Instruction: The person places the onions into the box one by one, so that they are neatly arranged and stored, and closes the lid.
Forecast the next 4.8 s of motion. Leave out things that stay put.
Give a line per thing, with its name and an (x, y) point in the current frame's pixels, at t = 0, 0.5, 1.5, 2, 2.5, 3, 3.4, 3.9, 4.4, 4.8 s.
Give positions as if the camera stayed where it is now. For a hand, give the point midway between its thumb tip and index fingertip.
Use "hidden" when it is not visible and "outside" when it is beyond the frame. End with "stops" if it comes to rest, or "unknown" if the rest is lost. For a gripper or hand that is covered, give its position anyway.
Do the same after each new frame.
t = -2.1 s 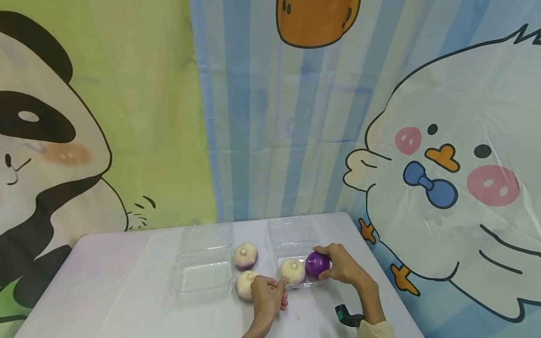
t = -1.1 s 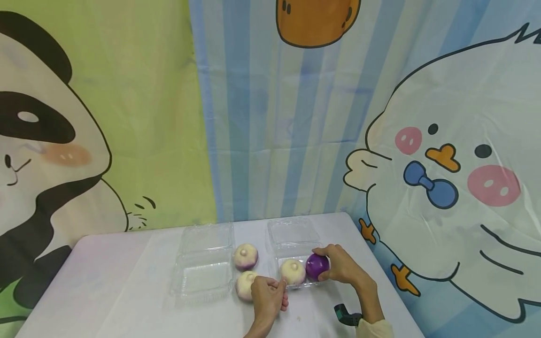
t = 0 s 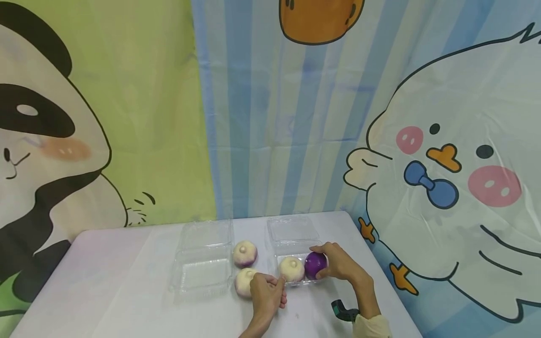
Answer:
right hand: (311, 266) (311, 264) (326, 235) (324, 235) (318, 233) (316, 231) (317, 229) (320, 228) stops

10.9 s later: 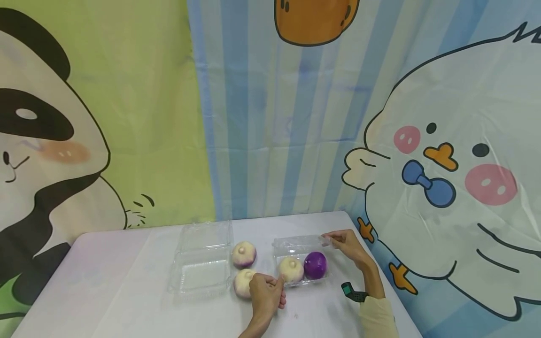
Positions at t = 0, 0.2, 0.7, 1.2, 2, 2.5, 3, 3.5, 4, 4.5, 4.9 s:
right hand: (324, 240) (323, 240) (322, 241) (322, 242) (322, 244) (322, 245) (322, 245) (322, 246) (326, 247) (332, 271) (330, 276)

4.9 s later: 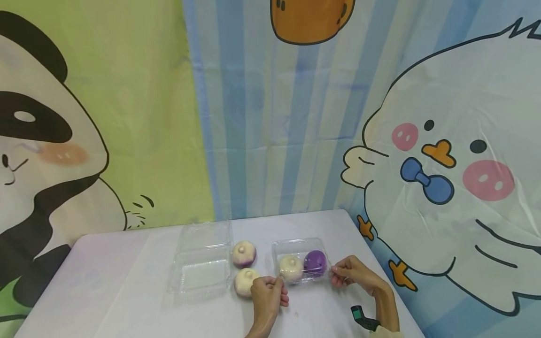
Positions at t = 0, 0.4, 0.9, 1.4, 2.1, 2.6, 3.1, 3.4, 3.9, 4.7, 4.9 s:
purple onion: (315, 263) (315, 263) (315, 263) (314, 262) (317, 252) stops
clear plastic clamshell box: (302, 261) (301, 261) (302, 260) (302, 259) (305, 249) stops
left hand: (281, 284) (281, 283) (281, 283) (282, 283) (283, 268) (276, 269) (231, 259) (199, 258) (163, 268) (162, 277) (163, 278)
right hand: (329, 274) (329, 277) (329, 276) (329, 275) (331, 265) (329, 265) (332, 259) (336, 249) (318, 239) (274, 255) (267, 258)

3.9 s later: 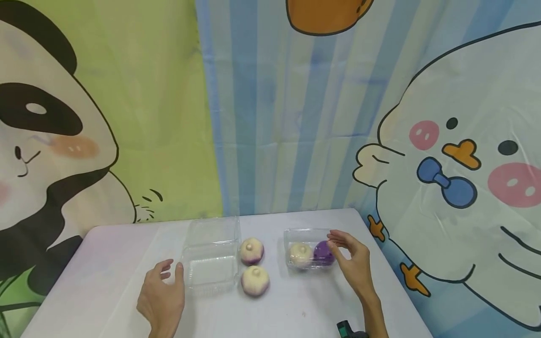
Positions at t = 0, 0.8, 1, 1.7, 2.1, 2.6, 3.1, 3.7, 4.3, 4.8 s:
left hand: (171, 264) (170, 272) (171, 274) (172, 281) stops
right hand: (328, 240) (282, 254) (275, 258) (260, 270) (256, 275) (254, 279) (253, 281) (254, 282) (254, 280) (254, 277)

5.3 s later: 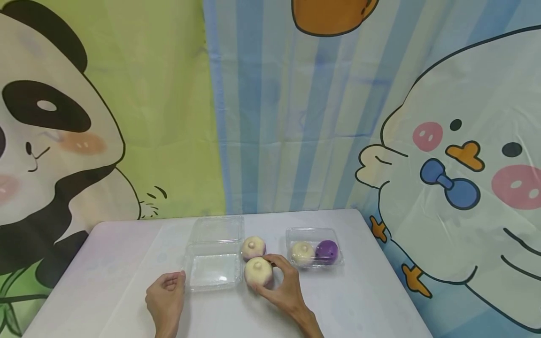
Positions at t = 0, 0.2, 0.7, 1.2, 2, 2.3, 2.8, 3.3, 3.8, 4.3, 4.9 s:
white onion with purple base: (259, 273) (258, 272) (256, 271) (255, 270) (247, 268) (245, 267) (242, 265) (239, 264) (235, 264) (230, 265) (226, 266)
right hand: (255, 272) (255, 272) (253, 271) (252, 269) (245, 267) (243, 266) (239, 264) (235, 263) (232, 264) (227, 263) (222, 265)

